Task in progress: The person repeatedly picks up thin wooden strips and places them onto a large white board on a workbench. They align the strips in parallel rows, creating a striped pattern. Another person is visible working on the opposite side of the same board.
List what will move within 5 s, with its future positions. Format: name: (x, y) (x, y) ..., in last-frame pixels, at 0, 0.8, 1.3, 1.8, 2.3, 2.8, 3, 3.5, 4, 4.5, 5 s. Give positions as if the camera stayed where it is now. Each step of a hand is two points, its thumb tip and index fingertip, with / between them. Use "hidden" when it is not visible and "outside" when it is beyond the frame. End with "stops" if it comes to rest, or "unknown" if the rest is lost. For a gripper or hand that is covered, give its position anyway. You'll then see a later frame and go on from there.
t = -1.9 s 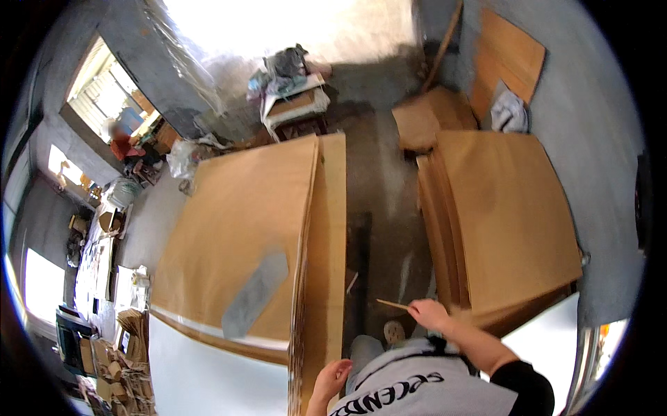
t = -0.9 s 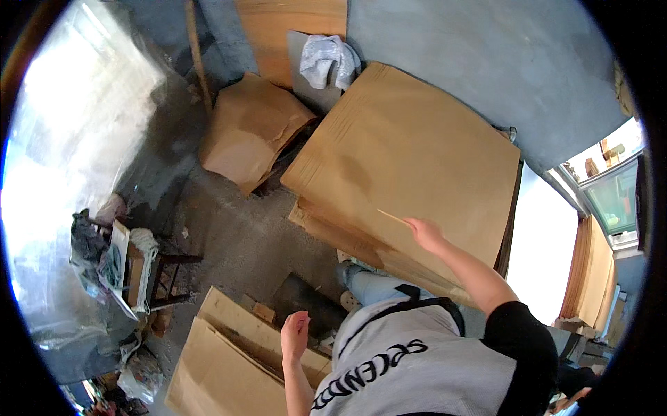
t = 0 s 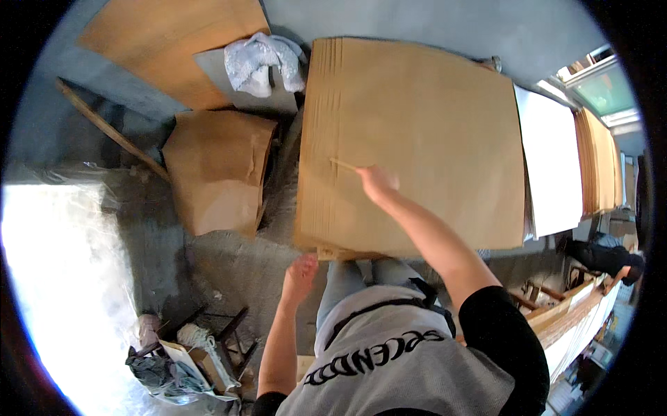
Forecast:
thin wooden stick: (347, 165) (361, 167) (355, 175) (393, 188) (486, 246) (493, 241) (501, 241) (496, 230) (490, 218) (494, 233) (494, 239)
bunch of brown paper sheets: (425, 144) (425, 144) (425, 144) (426, 166) (426, 179) (431, 179) (428, 164) (427, 156) (431, 167) (421, 174) (423, 174)
left hand: (312, 264)/(313, 260) (328, 200)/(325, 195) (324, 197)/(319, 193) (323, 223)/(332, 223) (384, 232)/(385, 236) (372, 249)/(372, 253) (372, 248)/(374, 251) (374, 238)/(373, 241) (371, 225)/(374, 230) (382, 246)/(385, 250) (383, 252)/(384, 257)
right hand: (372, 175)/(360, 168) (379, 188)/(372, 179) (377, 192)/(368, 182) (411, 204)/(406, 200) (472, 259)/(468, 264) (481, 250)/(478, 259) (483, 250)/(481, 260) (480, 244)/(480, 237) (487, 227)/(486, 234) (491, 246)/(490, 252) (488, 252)/(488, 257)

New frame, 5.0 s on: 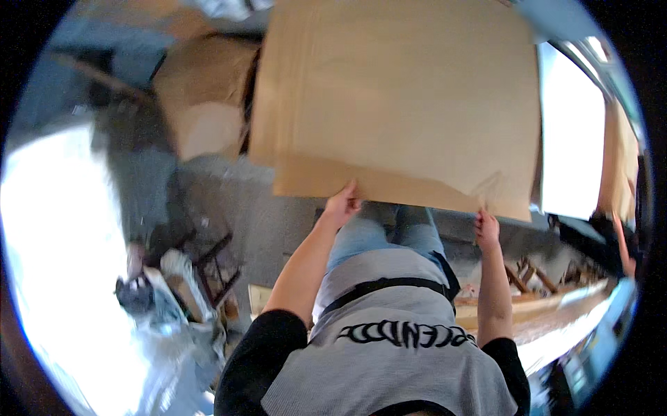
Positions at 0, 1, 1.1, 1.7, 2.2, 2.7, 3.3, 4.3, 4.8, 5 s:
thin wooden stick: (490, 193) (543, 207) (554, 204) (469, 176) (319, 146) (524, 184) (510, 180) (530, 205) (511, 205) (501, 197)
bunch of brown paper sheets: (406, 99) (426, 90) (431, 88) (378, 73) (302, 164) (292, 115) stops
large white paper sheet: (572, 135) (571, 141) (575, 139) (540, 136) (431, 73) (428, 78) (430, 75) (421, 106) (429, 107) (431, 114)
left hand: (351, 183)/(353, 189) (313, 185)/(316, 190) (319, 185)/(322, 191) (354, 183)/(355, 189) (356, 183)/(359, 187) (350, 206)/(350, 208) (330, 177)/(327, 181) (308, 188)/(311, 193) (301, 191)/(302, 194) (297, 190)/(299, 191)
right hand: (481, 208)/(480, 214) (539, 208)/(536, 211) (548, 207)/(545, 210) (447, 134)/(445, 129) (340, 168)/(346, 169) (508, 185)/(503, 184) (523, 165)/(522, 173) (522, 204)/(519, 212) (508, 214)/(502, 220) (492, 208)/(486, 214)

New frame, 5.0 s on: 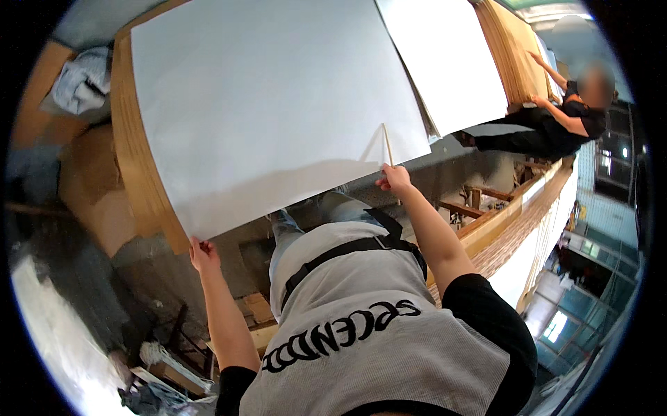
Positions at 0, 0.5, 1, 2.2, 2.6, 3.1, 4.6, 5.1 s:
thin wooden stick: (389, 149) (392, 163) (382, 156) (537, 260) (581, 330) hidden (439, 300) (442, 290)
bunch of brown paper sheets: (146, 156) (141, 142) (160, 125) (556, 245) (608, 264) (584, 316) (524, 267) (522, 263)
large white paper sheet: (276, 109) (279, 102) (284, 93) (537, 193) hidden hidden (465, 301) (469, 293)
left hand: (191, 238)/(194, 239) (195, 232)/(203, 233) (209, 218)/(218, 221) unknown
right hand: (384, 165)/(381, 173) (381, 168)/(379, 175) (377, 168)/(377, 179) (547, 254)/(541, 245) (589, 330)/(588, 328) outside/(544, 414) (444, 301)/(434, 301) (445, 304)/(439, 300)

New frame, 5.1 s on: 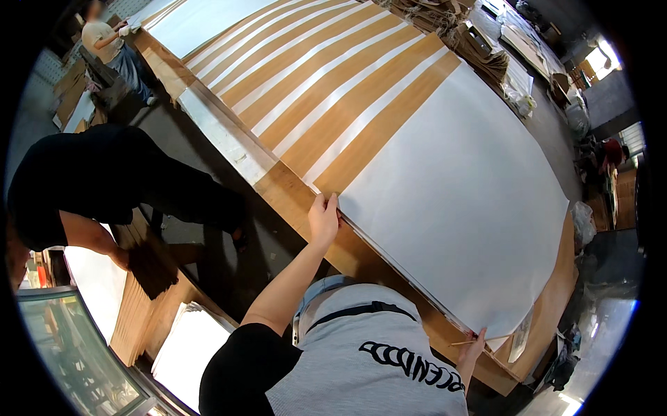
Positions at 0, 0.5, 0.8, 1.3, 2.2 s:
bunch of brown paper sheets: (384, 125) (382, 124) (384, 123) (369, 117) (369, 117)
large white paper sheet: (459, 198) (457, 198) (455, 194) (453, 212) (453, 212)
left hand: (335, 195)/(333, 206) (333, 195)/(333, 207) (332, 195)/(329, 206) (344, 203)/(333, 200) (385, 258)/(390, 255)

